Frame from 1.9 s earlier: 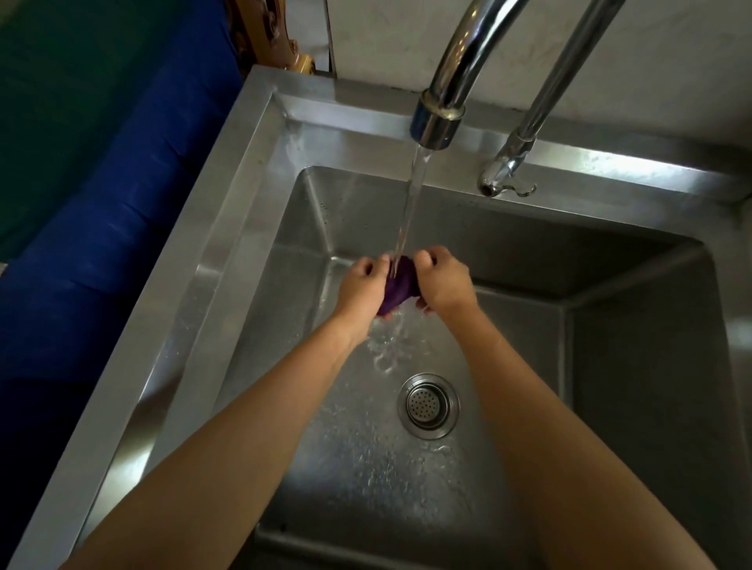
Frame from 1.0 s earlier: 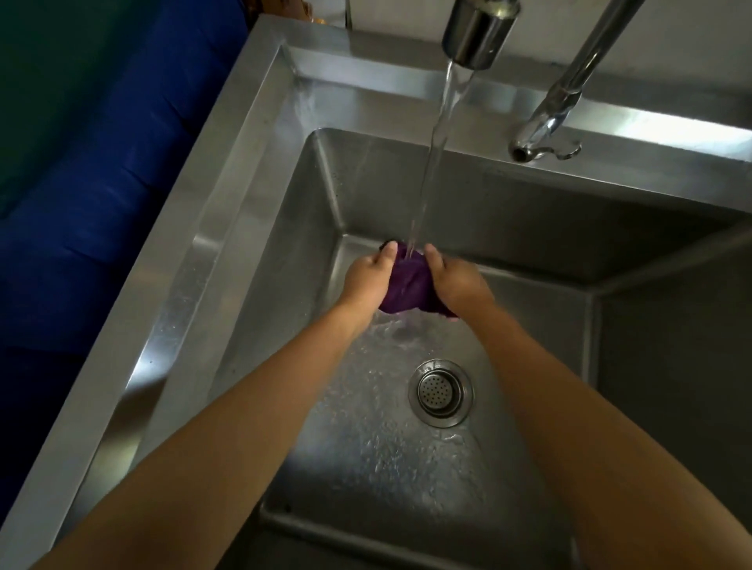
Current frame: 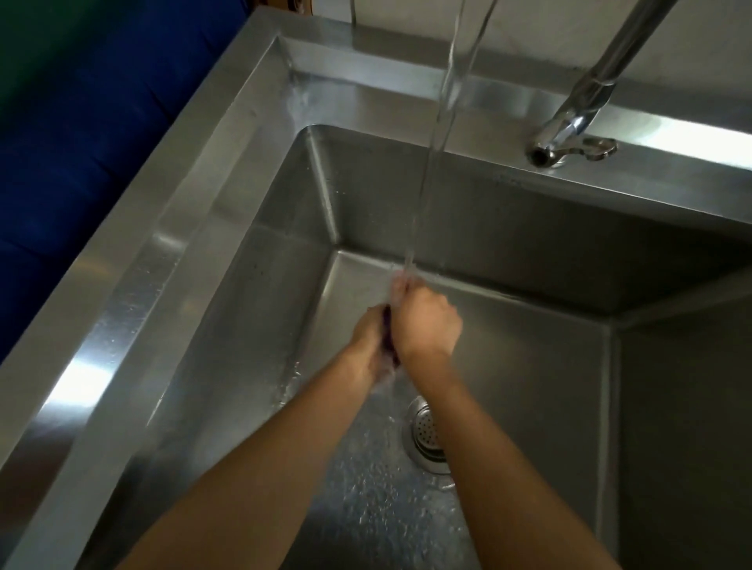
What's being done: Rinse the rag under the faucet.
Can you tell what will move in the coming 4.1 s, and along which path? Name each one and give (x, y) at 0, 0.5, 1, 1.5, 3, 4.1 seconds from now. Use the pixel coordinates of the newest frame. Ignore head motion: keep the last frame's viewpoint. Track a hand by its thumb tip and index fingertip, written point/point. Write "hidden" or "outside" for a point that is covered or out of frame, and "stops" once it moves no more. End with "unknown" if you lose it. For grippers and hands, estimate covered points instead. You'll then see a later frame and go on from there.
purple rag: (389, 334) (384, 333) (392, 316) (398, 317) (400, 319) (410, 331)
left hand: (393, 301)/(408, 312) (385, 303)/(403, 315) (377, 308)/(396, 313) (392, 279)/(401, 284) (379, 309)/(390, 309) (401, 291)/(413, 303)
right hand: (402, 275)/(406, 291) (398, 282)/(405, 296) (406, 303)/(399, 292) (414, 298)/(410, 285) (424, 294)/(418, 288) (433, 281)/(431, 293)

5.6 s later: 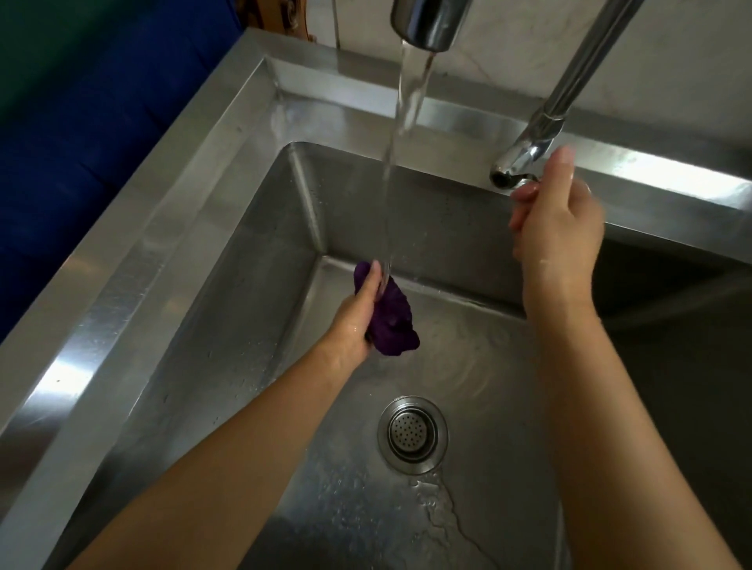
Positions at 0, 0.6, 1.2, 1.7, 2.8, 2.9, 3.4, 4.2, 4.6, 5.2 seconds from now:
purple rag: (389, 313) (392, 310) (405, 325) (417, 317) (428, 327) (419, 326) (420, 331) (411, 324) (423, 323) (497, 325)
chrome faucet lever: (531, 182) (536, 195) (548, 193) stops
left hand: (382, 261)/(395, 295) (381, 264)/(397, 282) (408, 288)/(423, 310) (402, 273)/(421, 298) (400, 276)/(418, 296) (399, 275)/(418, 293) (397, 275)/(411, 320) (403, 282)/(412, 315) (401, 276)/(420, 308) (480, 252)/(489, 297)
right hand: (568, 151)/(516, 194) (558, 188)/(515, 210) (417, 292)/(425, 305) (412, 310)/(415, 271) (460, 279)/(451, 286) (430, 307)/(428, 273) (437, 300)/(428, 328) (411, 328)/(412, 287) (436, 295)/(439, 313) (532, 292)/(499, 322)

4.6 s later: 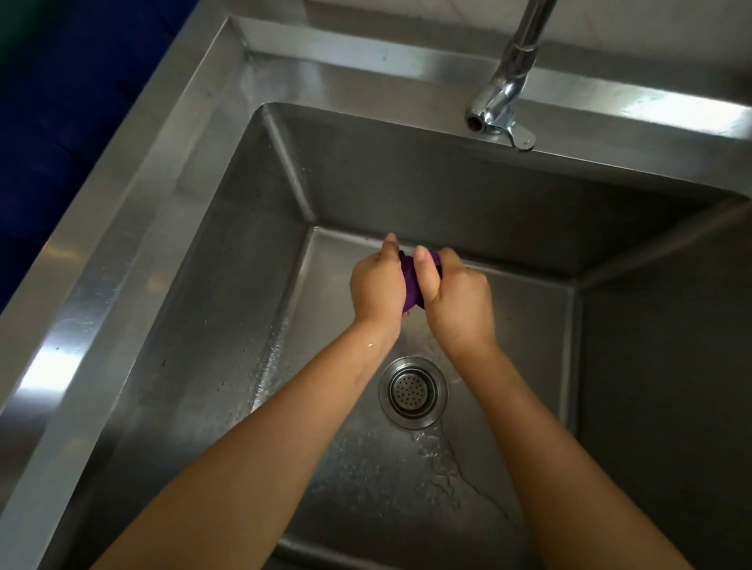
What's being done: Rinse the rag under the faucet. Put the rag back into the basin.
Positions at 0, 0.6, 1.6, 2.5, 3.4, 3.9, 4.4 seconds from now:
purple rag: (411, 279) (480, 270) (509, 352) hidden hidden hidden outside
left hand: (387, 234)/(407, 264) (459, 198)/(470, 242) (535, 267)/(505, 295) unknown
right hand: (418, 246)/(427, 268) (512, 233)/(483, 269) (560, 281)/(522, 319) unknown

